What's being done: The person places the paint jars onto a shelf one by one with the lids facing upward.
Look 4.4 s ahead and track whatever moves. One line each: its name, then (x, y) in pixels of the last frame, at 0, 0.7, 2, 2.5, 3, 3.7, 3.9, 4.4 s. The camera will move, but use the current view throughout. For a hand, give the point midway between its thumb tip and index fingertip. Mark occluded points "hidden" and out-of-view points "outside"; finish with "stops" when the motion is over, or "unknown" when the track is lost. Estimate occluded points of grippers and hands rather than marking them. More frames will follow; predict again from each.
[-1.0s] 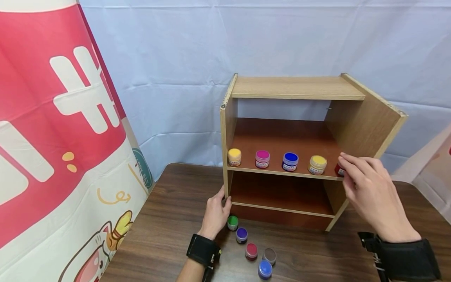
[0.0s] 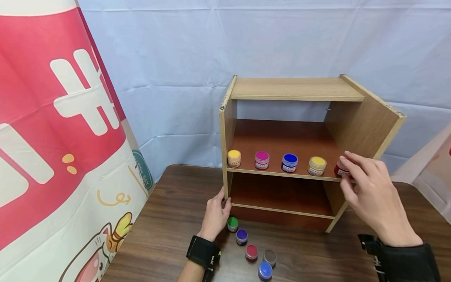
green paint jar: (233, 224) (233, 224) (233, 222) (232, 223) (234, 221) (237, 204) (237, 202) (236, 197)
left hand: (234, 191) (235, 191) (240, 223) (240, 222) (242, 220) (244, 201) (244, 200) (243, 198)
right hand: (348, 167) (355, 189) (345, 191) stops

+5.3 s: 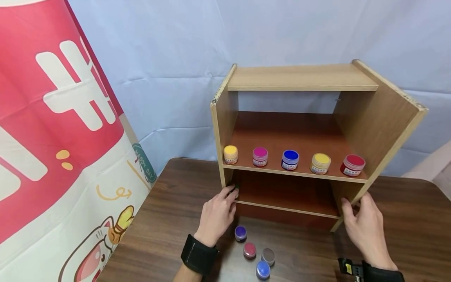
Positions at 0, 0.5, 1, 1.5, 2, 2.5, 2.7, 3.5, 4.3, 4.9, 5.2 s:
purple paint jar: (240, 233) (240, 233) (241, 234) (240, 233) (241, 233) (241, 233) (240, 233) (243, 228) (248, 216) (251, 205) (250, 202)
left hand: (242, 196) (251, 209) (250, 231) (249, 234) (249, 234) (249, 234) (249, 234) (252, 229) (257, 218) (259, 207) (258, 207)

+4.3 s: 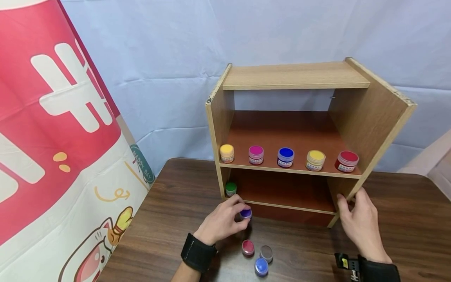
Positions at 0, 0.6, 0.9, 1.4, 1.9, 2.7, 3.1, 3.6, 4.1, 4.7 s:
purple paint jar: (245, 214) (248, 203) (248, 200) (249, 198) (251, 196) (252, 192) stops
left hand: (254, 216) (256, 204) (255, 204) (256, 202) (256, 202) (258, 204) (259, 204) (259, 205) (259, 206) (262, 241)

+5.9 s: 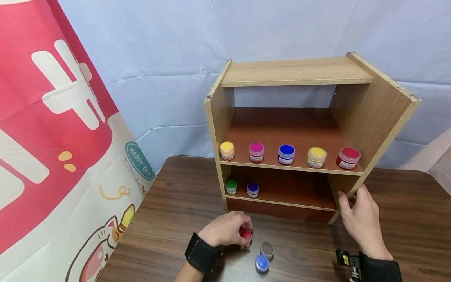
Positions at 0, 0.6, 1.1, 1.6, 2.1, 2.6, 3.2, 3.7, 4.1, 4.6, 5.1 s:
red paint jar: (246, 236) (246, 236) (247, 236) (247, 235) (248, 231) (252, 228) (259, 222) (272, 212) (276, 202) (279, 199) (280, 197)
left hand: (255, 238) (255, 238) (255, 238) (256, 238) (257, 234) (261, 230) (269, 224) (282, 213) (286, 206) stops

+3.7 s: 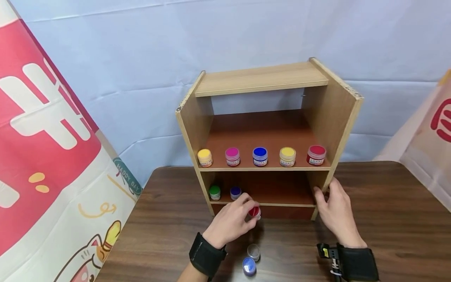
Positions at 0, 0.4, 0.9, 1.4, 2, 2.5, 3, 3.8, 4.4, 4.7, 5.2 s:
red paint jar: (254, 212) (257, 202) (261, 199) (261, 197) (262, 195) stops
left hand: (263, 213) (266, 205) (270, 202) (269, 205) (271, 206) (271, 206) (270, 207) (268, 243) (268, 251) (268, 253) (266, 254)

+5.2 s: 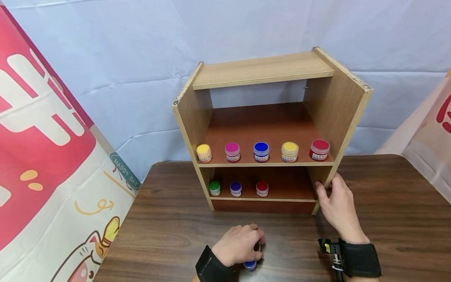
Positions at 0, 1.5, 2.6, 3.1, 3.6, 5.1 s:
dark brown paint jar: (257, 246) (259, 246) (271, 224) (284, 207) (286, 200) (287, 192)
left hand: (267, 251) (269, 251) (282, 226) (292, 207) (294, 201) (298, 206)

